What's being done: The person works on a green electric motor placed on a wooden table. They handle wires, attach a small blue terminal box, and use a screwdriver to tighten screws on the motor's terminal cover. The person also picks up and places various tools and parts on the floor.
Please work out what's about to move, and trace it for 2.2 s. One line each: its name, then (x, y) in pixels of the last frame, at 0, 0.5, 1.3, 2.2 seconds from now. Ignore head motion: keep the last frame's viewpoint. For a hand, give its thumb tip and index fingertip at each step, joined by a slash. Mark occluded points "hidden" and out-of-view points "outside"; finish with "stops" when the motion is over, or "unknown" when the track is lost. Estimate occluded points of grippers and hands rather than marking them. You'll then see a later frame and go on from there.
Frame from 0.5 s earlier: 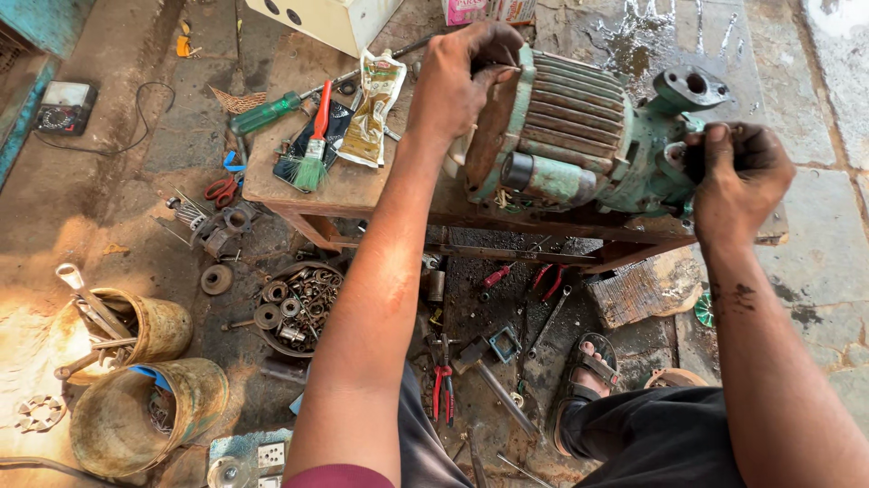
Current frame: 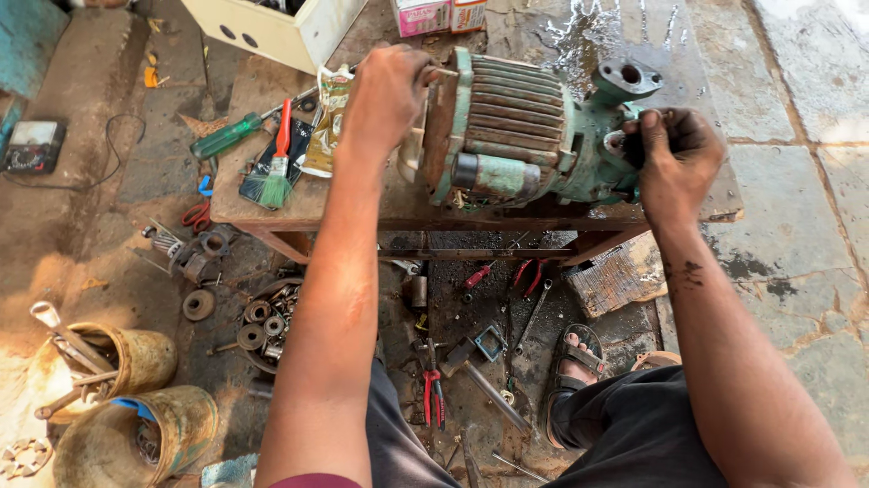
left hand: (434, 67)/(431, 70) (437, 63)/(448, 62) (436, 69)/(440, 65) (429, 79)/(438, 61)

